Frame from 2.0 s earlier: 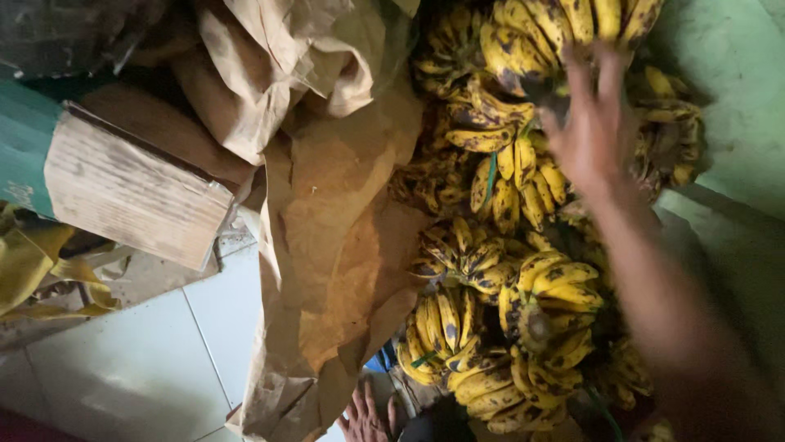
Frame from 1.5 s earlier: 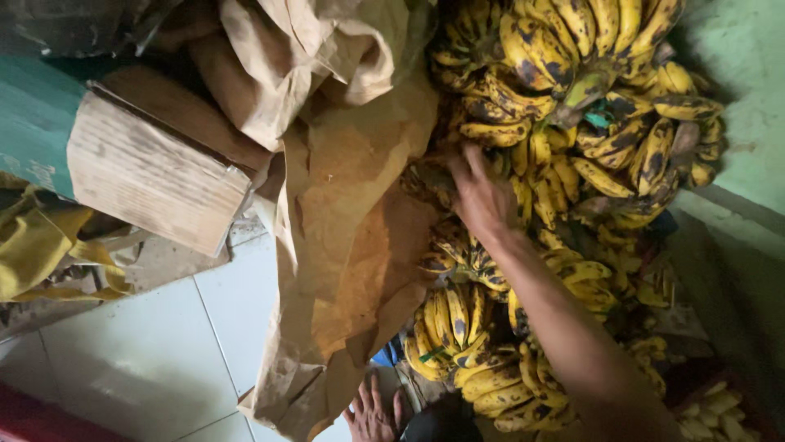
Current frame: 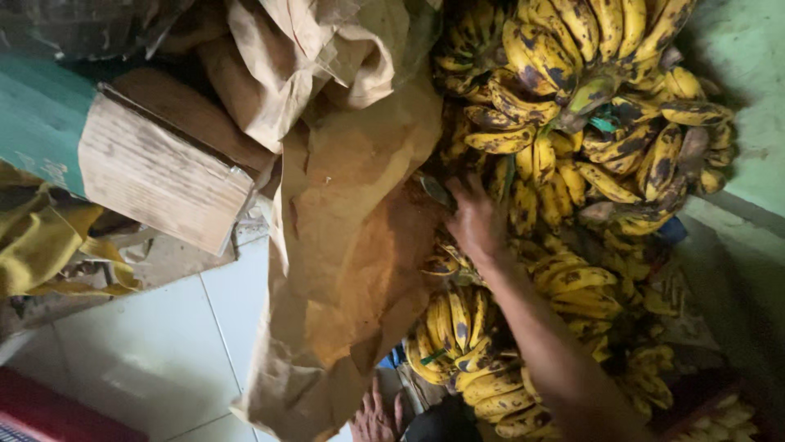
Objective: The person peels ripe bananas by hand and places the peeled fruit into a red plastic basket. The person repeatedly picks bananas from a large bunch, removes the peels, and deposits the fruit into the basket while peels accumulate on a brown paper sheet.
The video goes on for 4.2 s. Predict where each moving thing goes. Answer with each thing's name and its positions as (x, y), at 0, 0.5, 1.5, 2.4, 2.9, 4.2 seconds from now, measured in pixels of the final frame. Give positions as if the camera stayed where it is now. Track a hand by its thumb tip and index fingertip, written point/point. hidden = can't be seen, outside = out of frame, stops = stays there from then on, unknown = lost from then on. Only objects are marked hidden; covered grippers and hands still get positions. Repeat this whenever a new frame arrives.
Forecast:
small bunch of dark-spotted bananas: (449, 187) (450, 186) (435, 165) (643, 390) outside outside
left hand: (399, 393)/(368, 367) (393, 391)/(366, 366) (381, 374)/(354, 353) (383, 355)/(357, 330) (411, 341)/(379, 324) outside
right hand: (447, 212)/(448, 178) (456, 206)/(453, 194) (468, 180)/(461, 178) outside/(686, 414) outside outside

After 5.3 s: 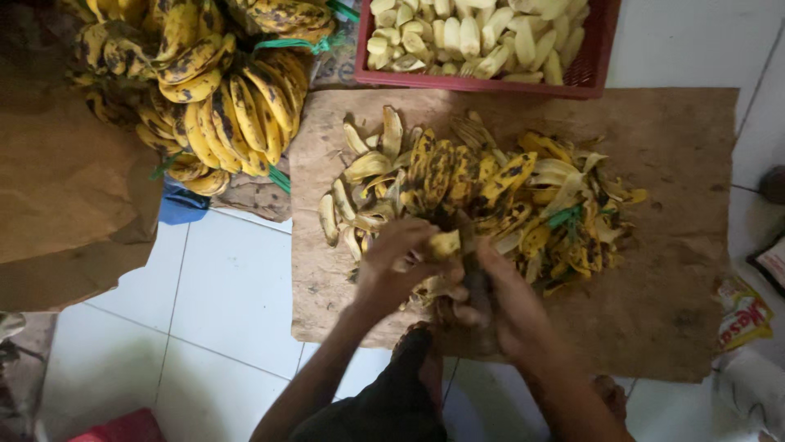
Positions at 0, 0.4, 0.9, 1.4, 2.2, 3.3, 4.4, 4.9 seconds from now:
dark-handled knife: (473, 268) (488, 246) (448, 265) (481, 247) (468, 281) (515, 304) (521, 267) (562, 261)
ripe banana: (439, 246) (389, 203) (402, 213) (383, 218) (389, 266) (484, 222) (516, 225) (544, 173)
left hand: (434, 255)/(428, 228) (376, 214)/(372, 190) (403, 233)/(396, 195) (390, 226)/(379, 213) (401, 275)/(395, 246) (479, 236)/(493, 207) (524, 228)/(527, 214) (538, 192)/(552, 159)
right hand: (487, 243)/(470, 251) (471, 241)/(469, 205) (439, 236)/(425, 206) (491, 218)/(484, 196) (463, 259)/(441, 256) (517, 276)/(526, 238) (526, 245)/(536, 212) (572, 233)/(593, 194)

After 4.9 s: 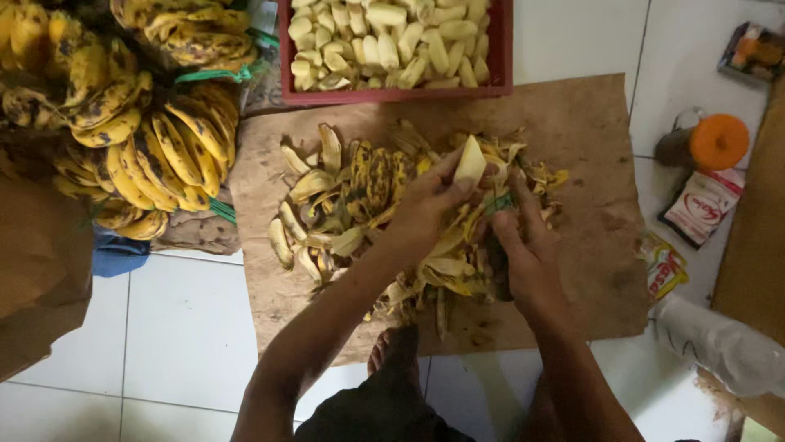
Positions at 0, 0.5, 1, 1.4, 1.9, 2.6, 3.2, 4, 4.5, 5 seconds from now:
dark-handled knife: (498, 246) (479, 249) (490, 228) (483, 237) (476, 234) (528, 259) (496, 261) (493, 241) (519, 255) (503, 245)
ripe banana: (469, 166) (463, 192) (452, 106) (467, 163) (473, 176) hidden hidden hidden hidden hidden
ripe banana: (441, 172) (441, 172) (441, 172) (441, 172) (441, 172) (441, 172) (450, 167) (477, 208) (445, 210) (420, 200)
left hand: (465, 184)/(475, 152) (463, 205)/(466, 166) (451, 99)/(467, 90) (461, 171)/(472, 145) (460, 189)/(470, 164) (324, 76)/(337, 45) (438, 178)/(434, 151) (475, 228)/(475, 193) (433, 235)/(439, 194) (419, 224)/(422, 182)
right hand: (500, 219)/(515, 178) (477, 230)/(498, 189) (494, 201)/(506, 168) (484, 204)/(504, 165) (474, 205)/(485, 173) (530, 232)/(528, 208) (498, 228)/(491, 210) (496, 235)/(498, 212) (505, 240)/(510, 211) (490, 245)/(499, 213)

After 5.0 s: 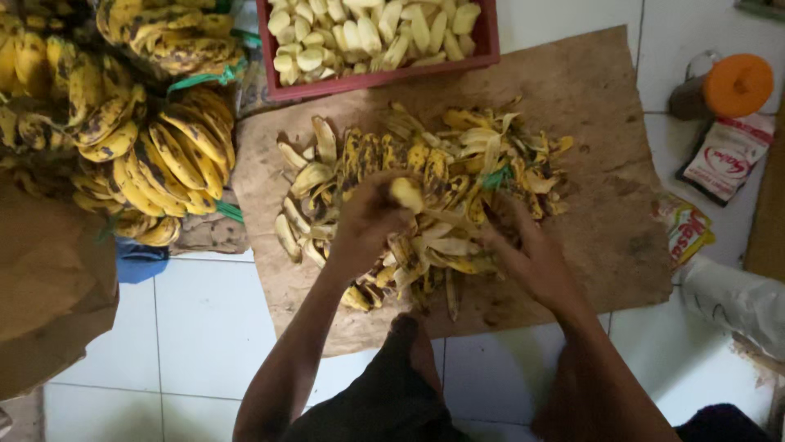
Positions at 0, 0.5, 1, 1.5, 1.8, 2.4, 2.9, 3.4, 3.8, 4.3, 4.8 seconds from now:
dark-handled knife: (499, 233) (475, 272) (540, 243) (494, 263) (484, 278) (503, 263) (459, 263) (452, 261) (461, 237) (474, 230) (465, 230)
ripe banana: (406, 194) (440, 226) (398, 228) (420, 265) (434, 262) (376, 212) (423, 208) (439, 207) (449, 181) (453, 157) (451, 168)
left hand: (409, 218)/(407, 176) (435, 246)/(442, 204) (384, 231)/(384, 210) (418, 281)/(416, 245) (428, 291)/(427, 237) (365, 211)/(384, 193) (422, 218)/(432, 195) (432, 218)/(441, 194) (451, 171)/(435, 165) (452, 171)/(465, 149) (448, 180)/(458, 160)
right hand: (485, 235)/(493, 201) (467, 249)/(459, 209) (542, 207)/(524, 203) (467, 246)/(464, 253) (470, 235)/(464, 251) (496, 231)/(495, 237) (457, 251)/(465, 209) (453, 249)/(469, 202) (463, 211)/(482, 168) (475, 203)/(497, 159) (466, 204)/(487, 159)

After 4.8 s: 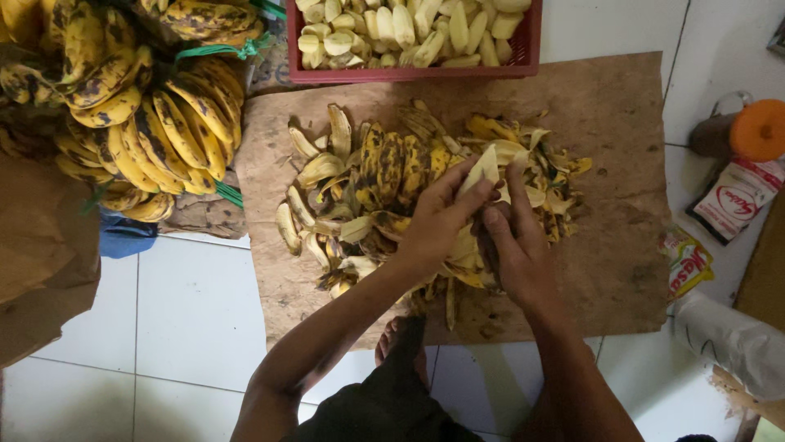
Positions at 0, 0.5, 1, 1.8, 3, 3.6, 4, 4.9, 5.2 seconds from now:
dark-handled knife: (487, 236) (508, 234) (487, 231) (536, 260) (472, 270) (436, 271) (474, 229) (452, 237) (464, 224)
ripe banana: (481, 172) (472, 82) (483, 162) hidden hidden hidden hidden hidden hidden
ripe banana: hidden hidden hidden hidden (436, 236) (406, 220) (385, 213) (402, 199) (369, 212)
left hand: (479, 185)/(486, 164) (469, 88)/(473, 64) (479, 173)/(494, 151) (460, 121)/(438, 89) (431, 255)/(426, 224) (395, 235)/(387, 205) (377, 228)/(373, 199) (406, 230)/(397, 201) (372, 224)/(364, 205)
right hand: (493, 210)/(516, 167) (514, 198)/(530, 163) (491, 203)/(518, 160) (548, 224)/(539, 205) (476, 234)/(464, 243) (429, 239)/(414, 202) (474, 197)/(466, 177) (446, 191)/(431, 200) (466, 195)/(460, 180)

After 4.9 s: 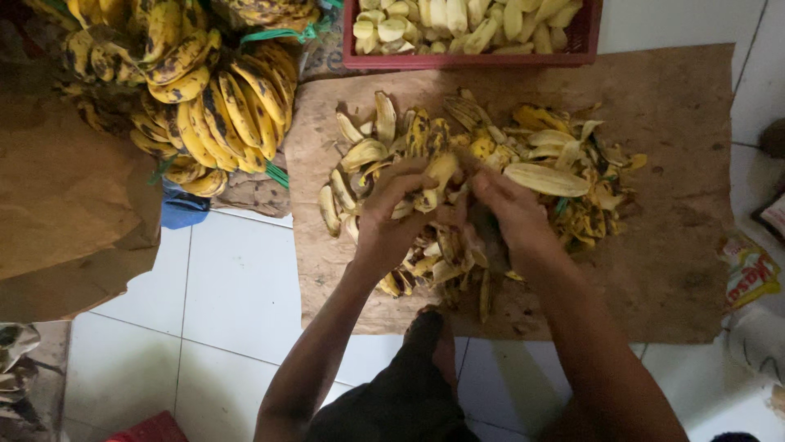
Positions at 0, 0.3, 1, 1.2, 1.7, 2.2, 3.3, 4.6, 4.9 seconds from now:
dark-handled knife: (485, 221) (499, 208) (500, 239) (516, 243) (513, 234) (509, 234) (520, 202) (521, 173) (552, 216)
ripe banana: (435, 179) (402, 191) (388, 205) (444, 172) (503, 186) (506, 180) (522, 136) (524, 127) (525, 7)
left hand: (438, 212)/(430, 181) (403, 203)/(397, 184) (405, 231)/(408, 189) (434, 183)/(464, 162) (498, 197)/(504, 168) (505, 196)/(511, 174) (512, 149)/(525, 123) (514, 142)/(525, 119) (533, 12)/outside
right hand: (482, 172)/(465, 182) (502, 178)/(497, 163) (518, 216)/(470, 202) (529, 209)/(504, 197) (518, 230)/(536, 180) (515, 221)/(534, 173) (527, 177)/(552, 131) (528, 153)/(549, 117) (561, 180)/(577, 152)

